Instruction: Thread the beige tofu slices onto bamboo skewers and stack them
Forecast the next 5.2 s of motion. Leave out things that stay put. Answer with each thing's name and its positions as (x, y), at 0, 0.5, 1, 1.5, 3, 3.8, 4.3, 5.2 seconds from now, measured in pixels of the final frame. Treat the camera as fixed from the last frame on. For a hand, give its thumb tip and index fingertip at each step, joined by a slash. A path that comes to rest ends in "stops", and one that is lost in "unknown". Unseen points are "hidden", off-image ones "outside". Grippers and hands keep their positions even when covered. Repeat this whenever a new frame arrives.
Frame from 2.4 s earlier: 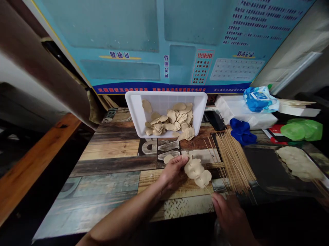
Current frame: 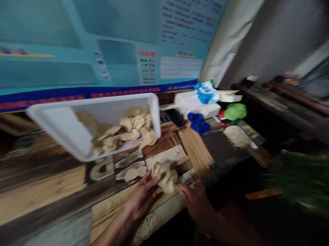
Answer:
bamboo skewer with tofu slices: (166, 177) (238, 135) stops
bamboo skewer: hidden hidden hidden hidden (180, 180) (163, 180) stops
beige tofu slice: hidden hidden hidden hidden (144, 169) (141, 160) (140, 161) (146, 165)
left hand: (162, 177)/(160, 167) (164, 178)/(161, 166) (159, 172)/(156, 164) (144, 167)/(145, 164) (141, 174)/(144, 169) (134, 159)/(136, 158) (133, 162)/(135, 161) (140, 168)/(142, 165)
right hand: (183, 190)/(181, 195) (247, 145)/(250, 143) (221, 146)/(221, 148) (202, 156)/(202, 158) (193, 194)/(188, 195) (180, 198)/(174, 198) (179, 198)/(174, 200) (179, 199)/(174, 198)

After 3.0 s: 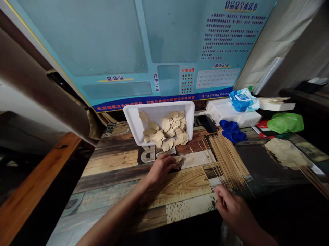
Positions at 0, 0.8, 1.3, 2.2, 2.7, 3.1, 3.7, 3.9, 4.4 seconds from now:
bamboo skewer: (209, 180) (192, 176) (191, 178) (192, 178) (191, 179) (198, 179) (198, 181) (192, 182) (191, 182)
beige tofu slice: (177, 161) (176, 153) (176, 153) (181, 158) (181, 160) (194, 175) (194, 178) (190, 181) (189, 182)
beige tofu slice: hidden hidden hidden hidden hidden (169, 162) (170, 161) (172, 156) (175, 156)
left hand: (175, 165)/(177, 162) (172, 151)/(172, 152) (171, 153)/(172, 153) (177, 159)/(177, 157) (177, 160)/(177, 156) (186, 170)/(187, 166) (170, 154)/(169, 155) (172, 155)/(170, 155) (173, 155)/(171, 157)
right hand: (222, 197)/(216, 197) (208, 196)/(201, 195) (206, 197)/(201, 198) (207, 197)/(202, 195) (205, 200)/(201, 202) (207, 198)/(204, 202) (209, 202)/(205, 205) (207, 205)/(204, 207) (205, 205)/(202, 209)

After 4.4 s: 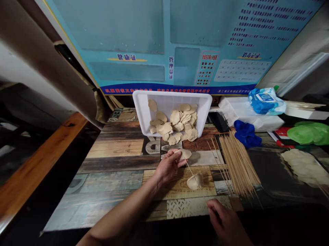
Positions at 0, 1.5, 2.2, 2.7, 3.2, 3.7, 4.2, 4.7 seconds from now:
bamboo skewer: (197, 182) (198, 180) (202, 182) (205, 180) (203, 179) (197, 181) stops
beige tofu slice: (195, 182) (197, 179) (200, 178) (203, 177) (201, 178) (196, 180) (196, 180) (197, 177)
beige tofu slice: (185, 154) (189, 158) (195, 168) (197, 167) (196, 168) (190, 170) stops
beige tofu slice: hidden hidden (177, 157) (177, 157) (181, 160) (183, 155) (185, 156) (188, 157)
left hand: (182, 152)/(179, 153) (186, 159)/(186, 154) (196, 169)/(197, 167) (170, 154)/(176, 153) (184, 166)/(185, 168) (181, 152)/(181, 148) (185, 156)/(186, 149) (186, 157)/(187, 155)
right hand: (210, 209)/(207, 213) (211, 205)/(205, 204) (214, 203)/(208, 205) (217, 204)/(212, 206) (217, 205)/(211, 204) (213, 208)/(207, 209) (212, 206)/(206, 205) (212, 204)/(207, 200)

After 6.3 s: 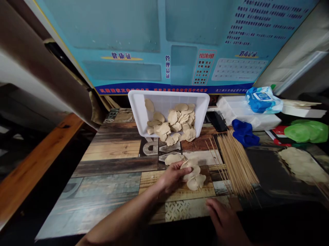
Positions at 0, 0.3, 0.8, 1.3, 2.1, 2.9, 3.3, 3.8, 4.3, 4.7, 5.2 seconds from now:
bamboo skewer: (197, 182) (205, 178) (199, 181) (195, 181) (196, 179) (198, 177) (196, 176) (194, 179) (201, 175) (311, 166) (303, 165)
beige tofu slice: (196, 182) (204, 178) (198, 182) (193, 182) (195, 180) (197, 177) (195, 176) (194, 180) (203, 179) hidden hidden
beige tofu slice: (192, 173) (199, 168) (192, 172) (187, 173) (189, 171) (190, 168) (189, 168) (189, 172) hidden hidden hidden
beige tofu slice: (190, 165) (196, 161) (190, 165) (185, 166) (186, 165) (189, 162) (188, 163) (189, 165) hidden hidden hidden
beige tofu slice: hidden (181, 163) (176, 159) (180, 154) (183, 154) (183, 155) (186, 156) (187, 159) hidden hidden hidden
left hand: (191, 167)/(194, 165) (173, 161)/(173, 158) (175, 158)/(173, 162) (178, 152)/(179, 151) (180, 154)/(181, 152) (181, 157)/(182, 154) (183, 159)/(183, 151) (186, 161)/(188, 158) (186, 162)/(187, 155) (190, 163)/(187, 155) (187, 161)/(185, 153)
right hand: (212, 206)/(205, 204) (219, 206)/(213, 202) (214, 208)/(207, 204) (210, 208)/(204, 204) (211, 206)/(204, 200) (213, 207)/(206, 200) (212, 206)/(204, 198) (209, 203)/(202, 200) (222, 198)/(215, 197) (316, 187)/(322, 189) (283, 177)/(279, 177)

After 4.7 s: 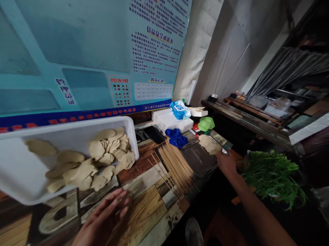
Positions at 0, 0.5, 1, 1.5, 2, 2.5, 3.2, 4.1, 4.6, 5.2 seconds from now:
bamboo skewer: hidden hidden hidden (144, 211) (139, 217) (138, 216) (138, 213) (145, 206) (138, 217) (142, 215)
beige tofu slice: hidden hidden (116, 203) (113, 198) (109, 196) (109, 198) (112, 198) (139, 199) (133, 214) (136, 212)
beige tofu slice: hidden hidden hidden (120, 209) (120, 209) (120, 209) (120, 209) (113, 203) (102, 200) (108, 204)
left hand: (120, 201)/(121, 190) (117, 200)/(117, 190) (113, 215)/(112, 208) (102, 196)/(104, 195) (98, 201)/(103, 196) (101, 203)/(106, 195) (102, 206)/(106, 198) (118, 209)/(118, 211) (95, 202)/(99, 201) (104, 205)/(109, 199)
right hand: (214, 157)/(217, 156) (200, 161)/(200, 162) (174, 187)/(173, 188) (161, 224)/(157, 233) (157, 230)/(156, 240) (157, 227)/(154, 236) (154, 228)/(153, 236) (158, 221)/(156, 230) (156, 234)/(153, 238) (159, 230)/(154, 232)

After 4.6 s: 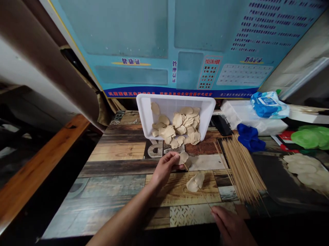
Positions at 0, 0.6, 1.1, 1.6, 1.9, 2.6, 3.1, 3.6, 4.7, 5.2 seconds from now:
bamboo skewer: (199, 188) (201, 189) (203, 187) (201, 185) (204, 180) (199, 185) (198, 187) (197, 187) (200, 184) (200, 185)
beige tofu slice: (195, 182) (196, 182) (198, 180) (197, 178) (201, 176) (197, 181) (196, 182) (194, 183) (197, 179) (197, 180)
beige tofu slice: (183, 158) (186, 163) (185, 160) (191, 165) (196, 168) (191, 172) (190, 173) (189, 174) (191, 170) (192, 172)
beige tofu slice: hidden hidden hidden hidden (183, 165) (179, 162) (181, 161) (182, 159) (186, 161) (190, 165)
left hand: (180, 156)/(179, 157) (184, 162)/(185, 160) (184, 162)/(183, 158) (192, 169)/(188, 158) (184, 162)/(184, 158) (178, 156)/(177, 158) (179, 158)/(175, 157) (178, 156)/(180, 153) (184, 162)/(184, 157) (187, 166)/(187, 161)
right hand: (215, 215)/(208, 214) (216, 214)/(209, 211) (215, 211)/(209, 207) (213, 209)/(207, 207) (218, 207)/(211, 205) (216, 215)/(209, 211) (214, 215)/(207, 212) (213, 213)/(206, 213) (214, 211)/(208, 207) (216, 213)/(209, 210)

